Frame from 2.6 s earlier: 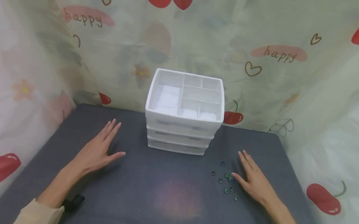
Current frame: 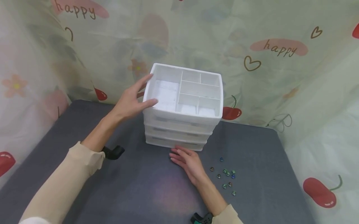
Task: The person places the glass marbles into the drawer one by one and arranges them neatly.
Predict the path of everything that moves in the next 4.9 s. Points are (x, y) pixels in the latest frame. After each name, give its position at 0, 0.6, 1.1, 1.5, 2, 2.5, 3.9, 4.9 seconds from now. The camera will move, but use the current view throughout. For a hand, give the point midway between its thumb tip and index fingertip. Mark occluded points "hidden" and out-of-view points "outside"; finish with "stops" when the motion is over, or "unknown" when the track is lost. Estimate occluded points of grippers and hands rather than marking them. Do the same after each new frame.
clear plastic drawer: (174, 143) (174, 143) (174, 145) (175, 148) (174, 152) (174, 154) (171, 159) (171, 159)
right hand: (177, 146) (176, 144) (176, 147) (176, 149) (176, 155) (176, 158) (170, 178) (187, 181)

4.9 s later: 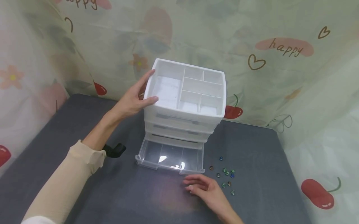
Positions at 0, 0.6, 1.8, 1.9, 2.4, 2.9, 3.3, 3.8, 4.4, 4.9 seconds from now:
green glass marble: (232, 171) (232, 171) (232, 171) (232, 171) (232, 171) (233, 171) (232, 171) (232, 169) (230, 163) (221, 157)
right hand: (187, 180) (202, 175) (230, 164) (231, 163) (232, 165) (230, 168) (229, 168) (229, 166) (227, 161) (218, 156)

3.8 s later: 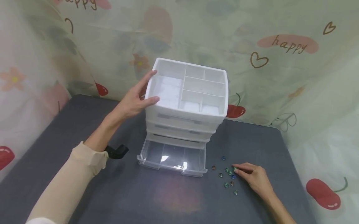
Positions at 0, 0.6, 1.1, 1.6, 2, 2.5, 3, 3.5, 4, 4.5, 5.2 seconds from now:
green glass marble: (235, 169) (233, 163) (223, 157) (205, 151) (191, 147) (177, 144) (166, 142) (158, 143) (152, 149) (152, 150) (145, 157)
right hand: (231, 165) (230, 161) (221, 156) (203, 150) (190, 147) (177, 144) (165, 142) (158, 143) (153, 147) stops

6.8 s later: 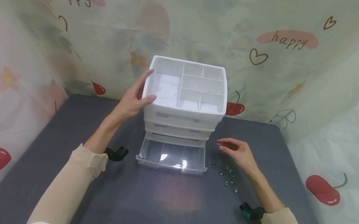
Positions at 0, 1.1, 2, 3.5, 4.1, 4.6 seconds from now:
blue glass marble: (223, 156) (223, 156) (221, 153) (180, 144) (169, 144) (162, 147)
right hand: (217, 143) (222, 153) (219, 152) (180, 143) (168, 144) (162, 147)

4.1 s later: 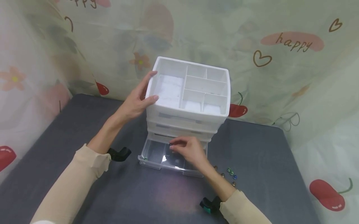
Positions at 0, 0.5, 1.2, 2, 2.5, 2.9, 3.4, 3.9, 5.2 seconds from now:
blue glass marble: (171, 145) (165, 148) (164, 150) (150, 160) stops
right hand: (170, 144) (165, 147) (164, 149) (164, 148) (171, 147) (184, 147) (208, 146) (221, 153) (238, 183)

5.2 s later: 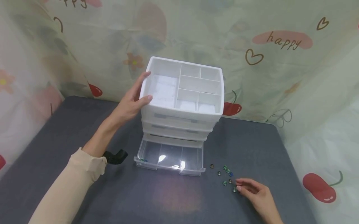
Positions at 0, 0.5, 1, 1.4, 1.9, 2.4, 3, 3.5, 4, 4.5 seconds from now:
pale green glass marble: (234, 190) (234, 190) (235, 189) (236, 187) (231, 180) (220, 171) (205, 160) (193, 152) (179, 148) (170, 146)
right hand: (234, 180) (233, 185) (231, 185) (233, 182) (228, 177) (218, 169) (203, 159) (191, 152) (179, 148) (169, 145)

